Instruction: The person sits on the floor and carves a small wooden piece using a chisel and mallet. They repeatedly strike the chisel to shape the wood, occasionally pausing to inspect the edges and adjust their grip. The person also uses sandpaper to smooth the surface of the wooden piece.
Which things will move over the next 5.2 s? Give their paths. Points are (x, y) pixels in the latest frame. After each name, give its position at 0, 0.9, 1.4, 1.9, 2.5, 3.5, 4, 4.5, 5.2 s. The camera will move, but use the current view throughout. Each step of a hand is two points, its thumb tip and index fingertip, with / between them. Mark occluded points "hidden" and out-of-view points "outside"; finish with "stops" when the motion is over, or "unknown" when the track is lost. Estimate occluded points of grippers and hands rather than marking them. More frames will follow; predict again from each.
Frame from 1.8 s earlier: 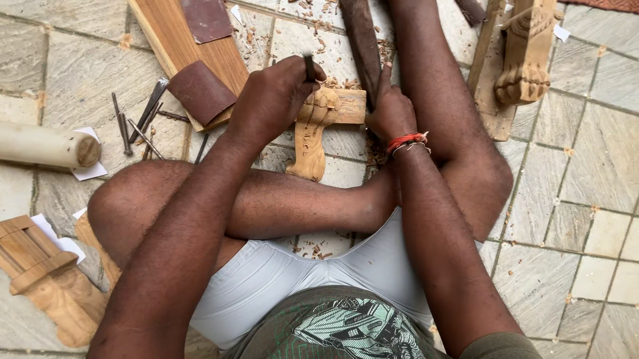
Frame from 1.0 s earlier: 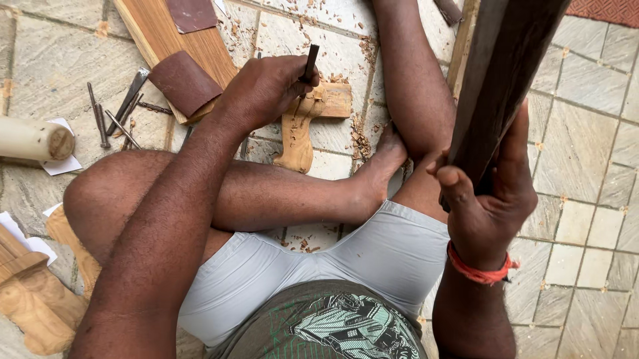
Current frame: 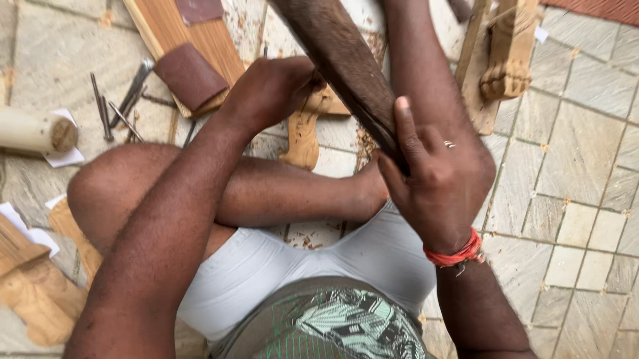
dark wooden mallet: (344, 65) (358, 84) (442, 116) (424, 113) (407, 116) (357, 110) (369, 66) (363, 44) (363, 44)
flat steel chisel: hidden hidden (308, 51) (310, 63) (264, 21) (275, 30) (285, 42) (313, 68) (301, 63)
small rectangular wooden block: (321, 101) (321, 101) (321, 101) (321, 101) (321, 101) (321, 101) (321, 101) (320, 97) (321, 70)
left hand: (318, 86)/(317, 79) (313, 88)/(315, 82) (297, 66)/(295, 60) (302, 111)/(287, 70) (275, 47)/(278, 43) (285, 59)/(287, 56) (304, 86)/(265, 52) (310, 112)/(287, 72) (305, 110)/(279, 74)
right hand: (390, 156)/(422, 109) (389, 174)/(425, 131) (413, 166)/(435, 134) (400, 163)/(426, 134) (395, 157)/(410, 125) (361, 141)/(368, 118) (371, 116)/(389, 76) (328, 120)/(326, 79) (331, 94)/(334, 54)

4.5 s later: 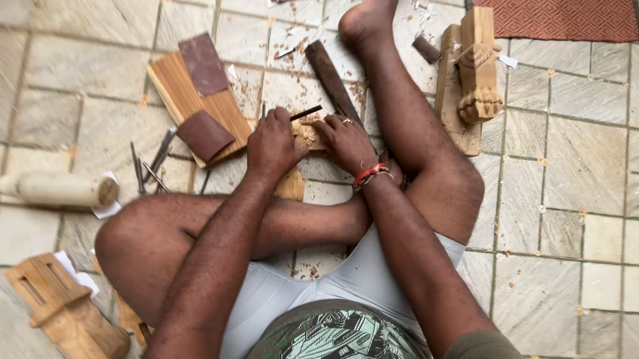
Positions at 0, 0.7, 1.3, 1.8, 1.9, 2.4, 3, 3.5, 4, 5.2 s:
dark wooden mallet: (333, 88) (333, 88) (338, 83) (330, 82) (325, 87) (363, 101) (363, 102) (343, 47) (330, 57) (363, 106)
flat steel chisel: (303, 114) (293, 111) (232, 89) (264, 85) (256, 95) (261, 100) (278, 97) (286, 87) (291, 83) (273, 96)
small rectangular wooden block: (312, 136) (310, 115) (307, 137) stops
left hand: (305, 149)/(282, 119) (299, 147)/(275, 121) (245, 104)/(246, 110) (275, 103)/(275, 97) (268, 99)/(269, 96) (278, 111)/(277, 104) (284, 106)/(281, 91) (283, 109)/(282, 95) (277, 111)/(284, 102) (278, 113)/(277, 103)
right hand: (322, 155)/(316, 122) (322, 133)/(320, 102) (355, 120)/(362, 92) (353, 121)/(360, 87) (352, 114)/(354, 94) (376, 100)/(364, 117) (365, 129)/(368, 116) (323, 69)/(333, 46) (341, 81)/(339, 55) (366, 153)/(383, 114)

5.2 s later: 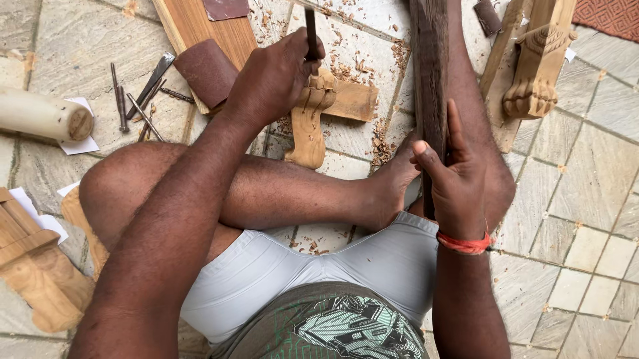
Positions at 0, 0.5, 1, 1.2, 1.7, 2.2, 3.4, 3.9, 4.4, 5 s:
dark wooden mallet: (431, 90) (508, 86) (395, 95) (370, 96) (421, 131) (497, 58) (474, 8) (406, 23) (425, 71) (442, 92)
flat steel chisel: (312, 42) (321, 70) (327, 86) (319, 72) (298, 35) (319, 45) (329, 35) (334, 31) (297, 46) (309, 56)
left hand: (312, 66)/(315, 53) (314, 82)/(318, 65) (310, 94)/(316, 84) (307, 90)/(315, 86) (311, 54)/(304, 34) (320, 59)/(319, 40) (317, 67)/(318, 55) (316, 68)/(318, 56) (303, 84)/(305, 77) (308, 78)/(307, 64)
right hand: (417, 148)/(446, 102) (444, 157)/(525, 122) (398, 171)/(447, 128) (389, 173)/(426, 121) (402, 176)/(434, 131) (468, 69)/(517, 17) (424, 61)/(443, 19) (419, 79)/outside (419, 131)/(452, 71) (424, 147)/(456, 103)

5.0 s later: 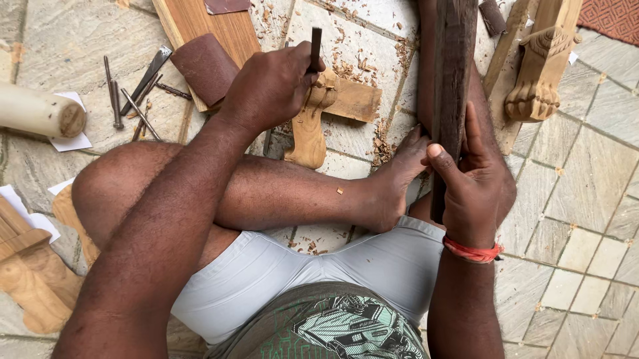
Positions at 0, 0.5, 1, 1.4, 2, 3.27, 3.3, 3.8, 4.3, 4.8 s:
dark wooden mallet: (452, 95) (354, 106) (425, 148) (409, 144) (422, 92) (422, 66) (418, 67) (319, 109) (380, 84) (415, 145)
flat steel chisel: (315, 55) (304, 37) (294, 20) (286, 12) (303, 28) (289, 46) (287, 45) (283, 44) (280, 43) (257, 34)
left hand: (313, 78)/(312, 63) (312, 90)/(317, 83) (313, 51)/(307, 39) (300, 26)/(294, 13) (300, 51)/(302, 33) (299, 64)/(293, 47) (299, 64)/(293, 46) (286, 72)/(292, 69) (286, 52)/(280, 48) (280, 70)/(253, 67)
right hand: (432, 150)/(465, 105) (394, 173)/(418, 129) (414, 171)/(432, 138) (399, 167)/(418, 137) (394, 160)/(435, 109) (404, 137)/(460, 75) (402, 141)/(457, 79) (392, 146)/(403, 124) (410, 155)/(449, 120) (397, 166)/(410, 133)

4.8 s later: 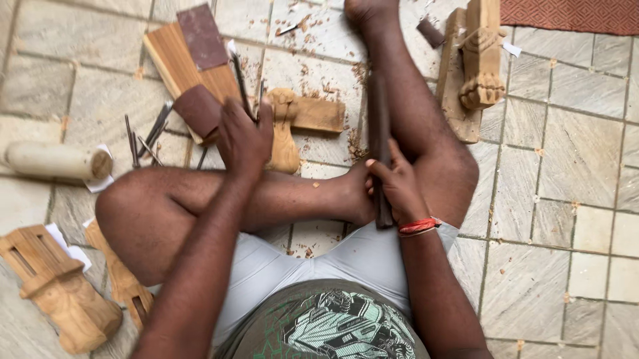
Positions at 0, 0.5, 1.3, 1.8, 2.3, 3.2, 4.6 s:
dark wooden mallet: (379, 145) (355, 178) (375, 109) (372, 121) (372, 125) (358, 71) (383, 84)
flat steel chisel: (241, 85) (283, 119) (256, 103) (260, 111) (287, 87) (299, 82) (289, 104)
small carved wooden paw piece: (282, 130) (282, 128) (293, 130) (291, 143) (297, 148) stops
left hand: (261, 107)/(242, 109) (274, 128)/(252, 126) (301, 143)/(272, 148) (297, 137)/(266, 153) (289, 101)/(295, 100) (300, 97)/(299, 93) (291, 112)/(287, 104)
right hand: (367, 164)/(376, 137) (354, 175)/(350, 186) (365, 125)/(368, 100) (367, 132)/(365, 128) (379, 143)/(372, 133) (374, 116)/(374, 72) (382, 140)/(412, 103)

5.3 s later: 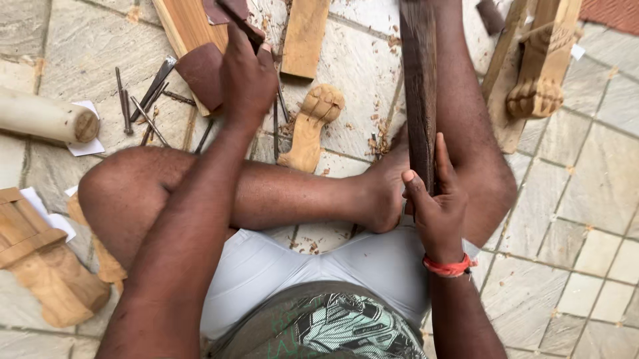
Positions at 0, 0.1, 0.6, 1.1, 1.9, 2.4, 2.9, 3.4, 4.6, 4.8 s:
dark wooden mallet: (420, 100) (419, 113) (406, 116) (399, 122) (400, 124) (401, 120) (403, 96) (375, 92) (407, 110) (451, 116)
flat steel chisel: (243, 24) (240, 42) (247, 54) (253, 65) (238, 53) (246, 54) stops
curled maroon sandpaper: (203, 75) (203, 75) (203, 75) (207, 60) (204, 43) stops
wide wooden plank: (203, 35) (203, 35) (203, 35) (203, 35) (214, 32) (222, 51) stops
dark steel gouge chisel: (276, 125) (276, 125) (276, 125) (276, 125) (261, 125) (320, 58) (327, 56) (329, 68) (352, 77) (354, 85)
left hand: (266, 39)/(244, 20) (250, 53)/(241, 48) (270, 103)/(268, 101) (247, 83)/(235, 82) (259, 124)/(250, 127) (320, 83)/(311, 68) (320, 85)/(317, 71) (314, 82)/(317, 75) (339, 101)/(341, 90) (339, 107)/(338, 94)
right hand: (405, 172)/(440, 132) (405, 174)/(434, 138) (394, 168)/(421, 131) (398, 160)/(412, 131) (394, 159)/(410, 131) (392, 162)/(413, 130) (393, 155)/(422, 118) (385, 164)/(417, 107) (395, 153)/(422, 124) (407, 181)/(459, 150)

